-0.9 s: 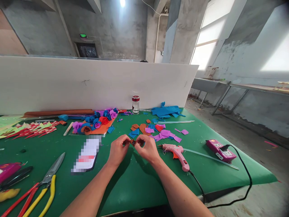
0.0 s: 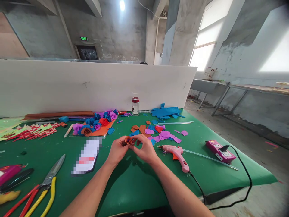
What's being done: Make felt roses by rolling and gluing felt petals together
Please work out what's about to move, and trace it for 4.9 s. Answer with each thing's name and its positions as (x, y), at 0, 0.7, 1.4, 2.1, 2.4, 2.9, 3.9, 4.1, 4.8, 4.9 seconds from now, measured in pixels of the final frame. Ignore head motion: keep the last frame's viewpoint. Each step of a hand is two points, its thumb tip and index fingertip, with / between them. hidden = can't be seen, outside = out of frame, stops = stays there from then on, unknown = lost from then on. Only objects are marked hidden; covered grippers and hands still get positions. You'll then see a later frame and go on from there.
rolled brown felt rose: (129, 140) (139, 133) (138, 135) (138, 133) (138, 131) (140, 137) (138, 140) (137, 140) (133, 136) (134, 137)
left hand: (133, 144)/(132, 144) (125, 159)/(127, 156) (110, 196)/(115, 185) (141, 137)/(137, 136) (139, 140)/(136, 139) (137, 143)/(137, 144) (136, 143)/(138, 145) (136, 143)/(137, 144) (136, 137)/(134, 139) (136, 138)/(134, 139)
right hand: (131, 146)/(130, 140) (138, 138)/(137, 136) (137, 139)/(136, 138) (139, 135)/(141, 132) (146, 129)/(144, 130) (144, 137)/(141, 137) (145, 141)/(141, 141) (144, 141)/(139, 140) (136, 140)/(136, 130) (132, 143)/(132, 131)

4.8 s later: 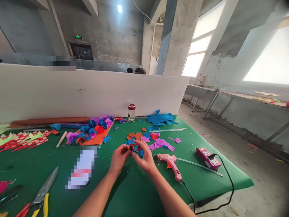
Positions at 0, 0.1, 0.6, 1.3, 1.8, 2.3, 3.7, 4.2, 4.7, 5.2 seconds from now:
rolled brown felt rose: (131, 148) (132, 148) (135, 151) (136, 153) (139, 153) (133, 150) (129, 149) (132, 148) stops
left hand: (133, 149)/(132, 150) (134, 149)/(132, 150) (138, 153)/(138, 153) (138, 153)/(139, 154) (139, 154)/(140, 155) (135, 149)/(134, 149) (137, 151)/(135, 150) (138, 152)/(136, 153) stops
right hand: (134, 152)/(134, 141) (130, 155)/(130, 143) (137, 153)/(134, 151) (140, 151)/(139, 149) (142, 149)/(141, 153) (142, 149)/(142, 152) (140, 150)/(139, 150) (135, 154)/(133, 153) stops

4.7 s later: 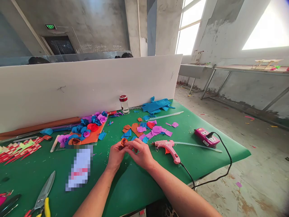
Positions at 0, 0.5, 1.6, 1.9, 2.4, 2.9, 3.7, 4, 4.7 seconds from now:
right hand: (127, 149)/(125, 146) (129, 148)/(126, 148) (131, 146)/(131, 142) (132, 147)/(131, 149) (133, 146)/(130, 149) (134, 145)/(134, 150) (135, 144)/(135, 149) (133, 146)/(135, 149) (128, 148)/(125, 145)

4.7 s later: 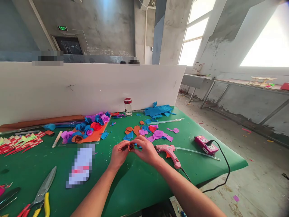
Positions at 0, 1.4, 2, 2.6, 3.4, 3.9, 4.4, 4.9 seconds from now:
rolled brown felt rose: (131, 146) (128, 141) (129, 144) (131, 147) (119, 138) (120, 137) (121, 137) (123, 136)
left hand: (133, 147)/(134, 147) (132, 145)/(132, 146) (134, 145)/(133, 146) (134, 147)/(135, 149) (128, 141)/(127, 141) (128, 140)/(126, 140) (128, 141)/(128, 141) (129, 141)/(129, 142)
right hand: (132, 148)/(129, 145) (132, 143)/(135, 146) (132, 147)/(131, 144) (135, 148)/(131, 147) (139, 141)/(139, 144) (150, 126)/(150, 129) (141, 131)/(139, 132) (140, 132)/(139, 133)

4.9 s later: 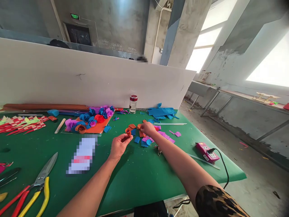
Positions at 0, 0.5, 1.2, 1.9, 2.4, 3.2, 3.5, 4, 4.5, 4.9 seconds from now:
rolled brown felt rose: (128, 131) (116, 138) (136, 152) stops
brown felt petal: (140, 128) (144, 131) (142, 174) stops
pink hot glue gun: (161, 150) (166, 151) (172, 153) (178, 153) (169, 165) (159, 172) stops
left hand: (133, 137)/(132, 138) (135, 137)/(133, 135) (141, 165)/(141, 167) (140, 166)/(141, 169) (140, 167)/(140, 170) stops
right hand: (143, 130)/(141, 131) (148, 130)/(148, 132) (181, 160)/(181, 163) (183, 165)/(179, 165) (175, 175)/(168, 176) (164, 183)/(161, 184) (164, 183)/(160, 181) (162, 183)/(156, 176) stops

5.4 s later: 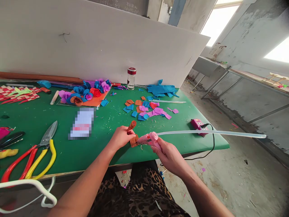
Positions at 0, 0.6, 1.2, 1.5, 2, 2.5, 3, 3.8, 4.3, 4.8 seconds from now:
pink hot glue gun: (150, 139) (152, 138) (151, 139) (151, 139) (151, 138) (153, 137) (153, 137) (148, 139) (147, 139) (157, 136)
right hand: (154, 146)/(150, 142) (155, 146)/(153, 143) (154, 147)/(153, 146) (154, 146)/(153, 145) (154, 145)/(152, 143) (156, 144)/(153, 141) (156, 144)/(153, 143) (151, 147)/(148, 143) (151, 147)/(148, 144) (159, 141)/(158, 147)

